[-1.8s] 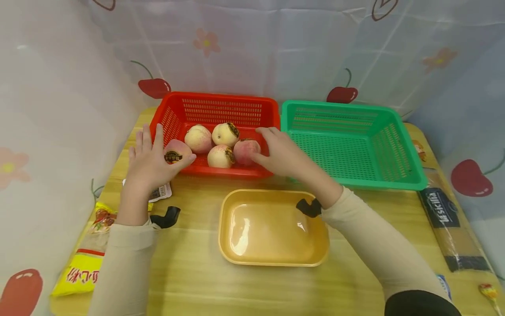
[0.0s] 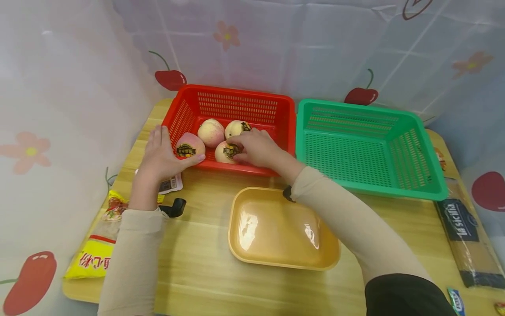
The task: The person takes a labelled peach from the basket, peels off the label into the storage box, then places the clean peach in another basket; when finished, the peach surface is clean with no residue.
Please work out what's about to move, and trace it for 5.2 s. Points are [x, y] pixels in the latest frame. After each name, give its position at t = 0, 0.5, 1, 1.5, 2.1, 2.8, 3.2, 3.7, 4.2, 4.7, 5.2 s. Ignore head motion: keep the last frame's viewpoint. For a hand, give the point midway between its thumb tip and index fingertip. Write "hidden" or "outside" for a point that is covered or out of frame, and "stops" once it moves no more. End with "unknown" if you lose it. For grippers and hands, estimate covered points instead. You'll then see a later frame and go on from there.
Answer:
yellow and red peach: [227, 154] [221, 153] [219, 153] [222, 154] [227, 151] [259, 143] [284, 156] [301, 178] [310, 191] [312, 202] [308, 209]
black and gold fruit label: [230, 151] [221, 149] [220, 152] [222, 153] [228, 149] [262, 134] [290, 146] [305, 169] [314, 183] [316, 195] [310, 203]
right hand: [231, 151] [221, 150] [218, 153] [219, 154] [223, 149] [256, 135] [282, 146] [295, 169] [305, 183] [306, 194] [301, 203]

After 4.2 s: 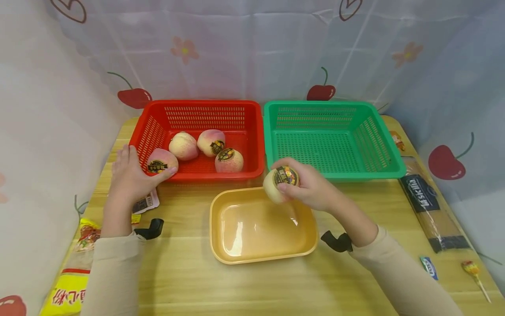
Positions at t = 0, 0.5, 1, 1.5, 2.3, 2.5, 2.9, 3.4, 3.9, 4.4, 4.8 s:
yellow and red peach: [280, 184] [283, 195] [281, 202] [281, 206] [283, 206] [289, 205] [299, 202] [301, 203] [311, 196] [342, 162] [352, 143]
black and gold fruit label: [285, 177] [288, 188] [284, 197] [283, 202] [274, 202] [265, 206] [256, 223] [258, 230] stops
left hand: [155, 155] [166, 153] [260, 186] [283, 200] [273, 197] [264, 201] [259, 220] [260, 224] [265, 209] [278, 163] [282, 159]
right hand: [277, 179] [279, 189] [275, 198] [272, 203] [274, 211] [281, 209] [291, 205] [294, 205] [305, 195] [339, 159] [351, 138]

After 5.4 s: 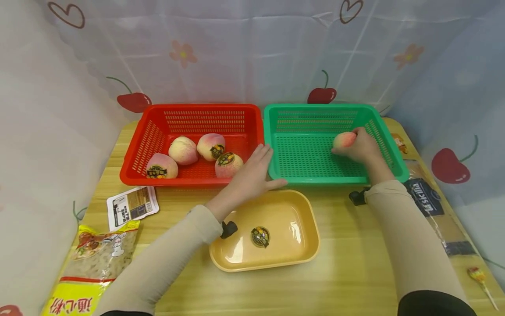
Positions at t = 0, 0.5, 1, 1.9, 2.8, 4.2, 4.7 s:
speckled pink and yellow peach: [229, 166] [229, 166] [229, 166] [229, 166] [226, 165] [245, 150] [258, 159]
black and gold fruit label: [226, 159] [226, 159] [226, 159] [226, 159] [222, 160] [243, 146] [258, 156]
right hand: [346, 141] [346, 139] [344, 136] [264, 142] [225, 165] [240, 149] [253, 158]

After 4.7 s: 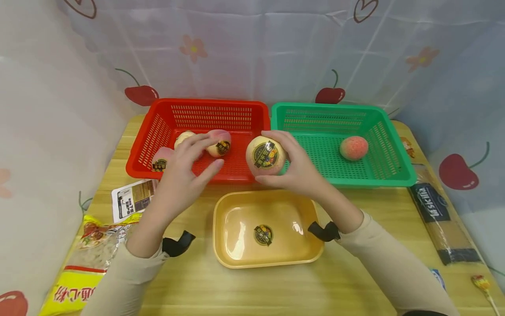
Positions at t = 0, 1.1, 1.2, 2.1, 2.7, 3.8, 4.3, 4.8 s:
speckled pink and yellow peach: [265, 157] [271, 166] [272, 166] [272, 167] [289, 169] [312, 167] [332, 153] [334, 138]
black and gold fruit label: [266, 154] [268, 169] [269, 171] [262, 173] [253, 211] [252, 226] stops
left hand: [222, 151] [270, 171] [271, 173] [264, 174] [261, 210] [257, 225] [279, 173] [287, 161]
right hand: [260, 156] [261, 167] [262, 167] [265, 168] [284, 167] [307, 166] [328, 152] [334, 136]

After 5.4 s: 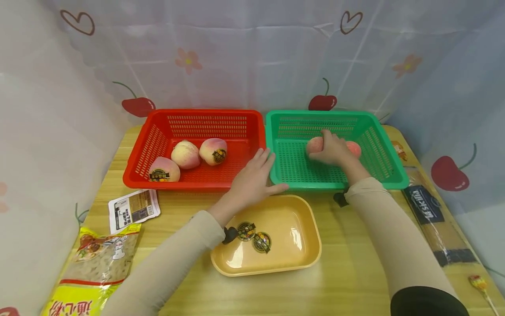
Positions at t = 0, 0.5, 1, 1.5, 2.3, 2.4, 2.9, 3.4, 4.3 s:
right hand: [318, 141] [319, 135] [320, 132] [304, 130] [211, 153] [200, 155] [180, 159] [169, 167] [171, 167]

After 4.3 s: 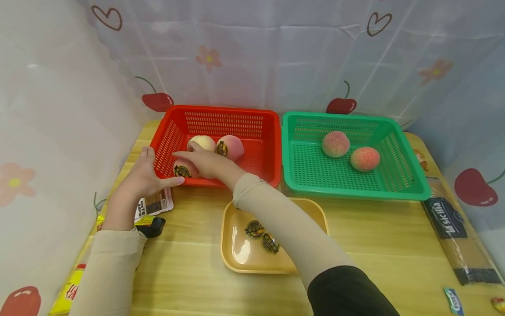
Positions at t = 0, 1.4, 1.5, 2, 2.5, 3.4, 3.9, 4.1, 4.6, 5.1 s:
large pink and cream peach: [185, 168] [227, 153] [237, 152] [265, 164] [271, 177] [281, 180] [286, 183] [301, 176] [327, 179] [329, 183]
black and gold fruit label: [181, 172] [218, 153] [230, 152] [260, 166] [265, 180] [277, 187] [281, 192] [286, 200] [287, 235] [287, 240]
left hand: [170, 161] [171, 161] [172, 161] [200, 155] [263, 179] [275, 189] [281, 190] [284, 197] [292, 232] [290, 241]
right hand: [186, 163] [224, 153] [235, 153] [266, 165] [271, 178] [282, 184] [290, 185] [303, 181] [328, 182] [330, 185]

